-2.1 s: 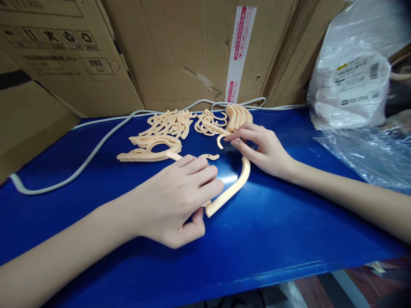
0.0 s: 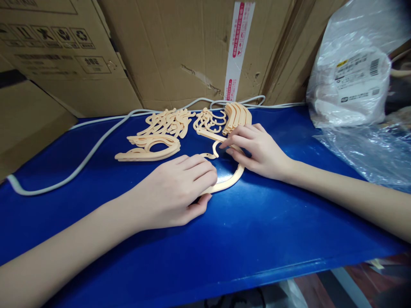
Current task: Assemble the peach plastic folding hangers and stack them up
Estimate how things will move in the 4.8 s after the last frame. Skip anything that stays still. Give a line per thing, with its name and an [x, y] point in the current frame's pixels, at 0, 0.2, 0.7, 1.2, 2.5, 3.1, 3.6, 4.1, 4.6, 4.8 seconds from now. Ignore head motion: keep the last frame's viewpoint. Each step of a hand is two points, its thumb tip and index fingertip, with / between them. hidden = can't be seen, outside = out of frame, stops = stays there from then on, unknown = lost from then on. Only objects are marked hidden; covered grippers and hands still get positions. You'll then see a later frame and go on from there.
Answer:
peach folding hanger: [227, 175] [221, 173] [220, 177] [220, 189] [197, 183] [194, 178] [193, 170] stops
small peach hanger clip piece: [207, 156] [207, 156] [207, 156] [207, 156] [245, 169] [244, 160] [232, 164] [234, 168] [239, 168] [238, 169]
left hand: [208, 188]/[210, 189] [209, 188]/[213, 187] [209, 188]/[222, 177] [214, 209]/[224, 202] [200, 171]/[200, 169] [216, 191]/[214, 175] [218, 186]/[215, 186] [218, 179]/[214, 178] stops
right hand: [229, 150]/[221, 150] [228, 158]/[218, 160] [226, 168]/[222, 173] [219, 155]/[213, 151] [228, 179]/[224, 170] [235, 164]/[228, 159] [232, 167]/[228, 171] [230, 172]/[229, 176] [229, 174]/[233, 180] [229, 178]/[230, 181]

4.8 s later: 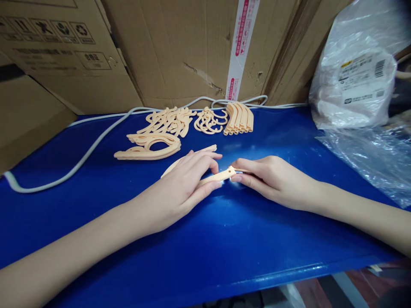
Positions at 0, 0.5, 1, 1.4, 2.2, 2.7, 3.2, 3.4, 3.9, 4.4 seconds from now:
peach folding hanger: [196, 170] [195, 171] [196, 172] [196, 172] [197, 174] [207, 186] [206, 180] [206, 181] stops
small peach hanger clip piece: [240, 170] [238, 175] [240, 177] [242, 179] [241, 184] [260, 202] [246, 171] [234, 176] hidden hidden
left hand: [221, 181]/[218, 181] [220, 184]/[221, 188] [220, 184]/[221, 189] [220, 186]/[224, 187] [219, 190]/[220, 190] [210, 180]/[217, 171] [206, 170]/[212, 161] [206, 171]/[212, 161] [207, 174]/[212, 161] [213, 180]/[214, 168]
right hand: [231, 179]/[232, 182] [235, 180]/[230, 174] [236, 179]/[230, 173] [236, 182]/[229, 174] [234, 185]/[232, 179] [237, 226]/[243, 193] [237, 204]/[231, 167] [235, 212]/[225, 177] [236, 208]/[214, 202] [233, 184]/[218, 183]

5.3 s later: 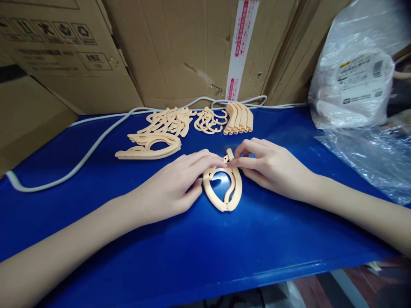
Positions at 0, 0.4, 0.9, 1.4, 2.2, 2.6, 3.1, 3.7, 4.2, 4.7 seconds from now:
peach folding hanger: [222, 181] [226, 186] [221, 169] [222, 175] [206, 150] [147, 129] [151, 138] stops
small peach hanger clip piece: [230, 185] [212, 186] [208, 176] [205, 182] [184, 157] hidden hidden hidden hidden hidden
left hand: [202, 178]/[227, 169] [211, 196]/[226, 165] [213, 185]/[217, 147] [222, 203]/[221, 151] [198, 166]/[211, 129] [148, 141]/[150, 112] [150, 147]/[154, 125] [150, 151]/[155, 127] [151, 151]/[155, 125] [127, 130]/[126, 120]
right hand: [240, 165]/[226, 167] [237, 175]/[222, 172] [237, 160]/[247, 171] [236, 163]/[246, 173] [243, 148]/[243, 166] [232, 178]/[222, 158] stops

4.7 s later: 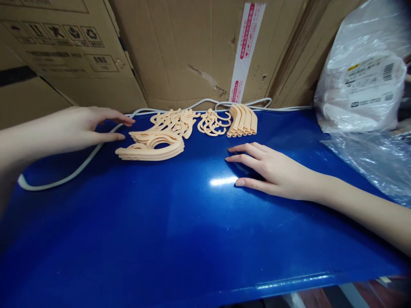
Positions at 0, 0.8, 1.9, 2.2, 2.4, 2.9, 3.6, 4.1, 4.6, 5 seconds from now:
curved peach hanger arm: hidden hidden hidden hidden hidden hidden [252, 115] [257, 108] [223, 176] [222, 183]
curved peach hanger arm: hidden hidden hidden hidden hidden hidden [256, 113] [261, 106] [221, 169] [221, 177]
left hand: [130, 131]/[130, 121] [128, 155]/[113, 139] [126, 152]/[122, 149] [124, 115]/[127, 89] [199, 169]/[216, 138] [212, 199]/[223, 168] [209, 197]/[218, 168] [211, 196]/[219, 169] [217, 176]/[213, 172] [206, 184]/[203, 184]
right hand: [236, 186]/[226, 162] [236, 185]/[226, 162] [236, 186]/[226, 162] [236, 186]/[225, 163] [236, 185]/[225, 163] [239, 147]/[236, 142] [240, 111]/[249, 117] [250, 99]/[257, 104] [226, 178]/[223, 174] [231, 186]/[229, 180]

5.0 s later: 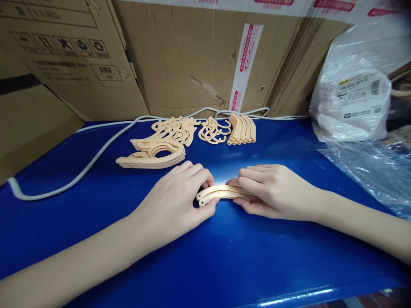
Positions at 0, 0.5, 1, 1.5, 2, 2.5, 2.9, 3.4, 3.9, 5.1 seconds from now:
curved peach hanger arm: [228, 195] [234, 200] [233, 201] [233, 202] [233, 202] [236, 202] [235, 201] [231, 200] [229, 200] [233, 200]
curved peach hanger arm: [226, 188] [230, 192] [228, 193] [228, 194] [229, 195] [233, 194] [232, 193] [226, 192] [224, 193] [231, 193]
peach hanger hook: hidden hidden [219, 135] [222, 130] [240, 166] [237, 171] [239, 174] [242, 177] stops
pair of peach hanger clip pieces: hidden hidden hidden hidden hidden hidden hidden hidden [183, 132] [209, 157]
left hand: [212, 196]/[209, 195] [211, 197]/[209, 196] [212, 201]/[204, 200] [212, 201]/[204, 201] [213, 203]/[207, 201] [218, 200]/[214, 201] [216, 199]/[213, 198] [207, 201]/[203, 199] [205, 202]/[199, 201] [207, 176]/[211, 173]
right hand: [236, 198]/[234, 191] [228, 144]/[226, 143] [212, 139]/[214, 140] [220, 144]/[224, 146] [245, 180]/[247, 184] [245, 179]/[251, 183] [238, 164]/[242, 164] [180, 132]/[188, 122] [182, 131]/[185, 123] [206, 155]/[211, 136]

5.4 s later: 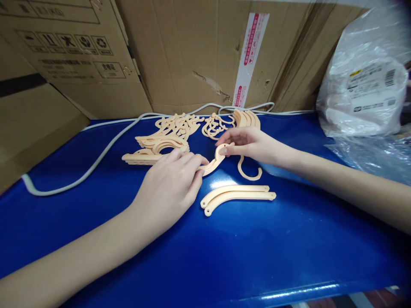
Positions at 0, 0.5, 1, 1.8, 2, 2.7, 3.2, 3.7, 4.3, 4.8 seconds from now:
curved peach hanger arm: [238, 196] [238, 196] [238, 196] [238, 196] [238, 196] [241, 196] [247, 197] [270, 197] [184, 174] [197, 181]
peach hanger hook: [246, 174] [246, 174] [246, 174] [246, 174] [247, 172] [253, 166] [247, 144] [246, 146] [246, 149] [246, 151]
left hand: [201, 168]/[205, 168] [201, 170]/[212, 167] [203, 178]/[209, 169] [205, 175]/[207, 162] [205, 176]/[210, 163] [228, 204]/[221, 202] [225, 199]/[224, 201] [230, 182]/[226, 186] [222, 170]/[205, 185] [220, 191]/[208, 195]
right hand: [218, 152]/[219, 149] [221, 156]/[222, 157] [222, 162]/[223, 160] [253, 162]/[251, 165] [254, 161]/[246, 161] [248, 160]/[247, 159] [240, 161]/[240, 165] [242, 162]/[243, 167] [242, 167]/[241, 168] [244, 168]/[242, 168]

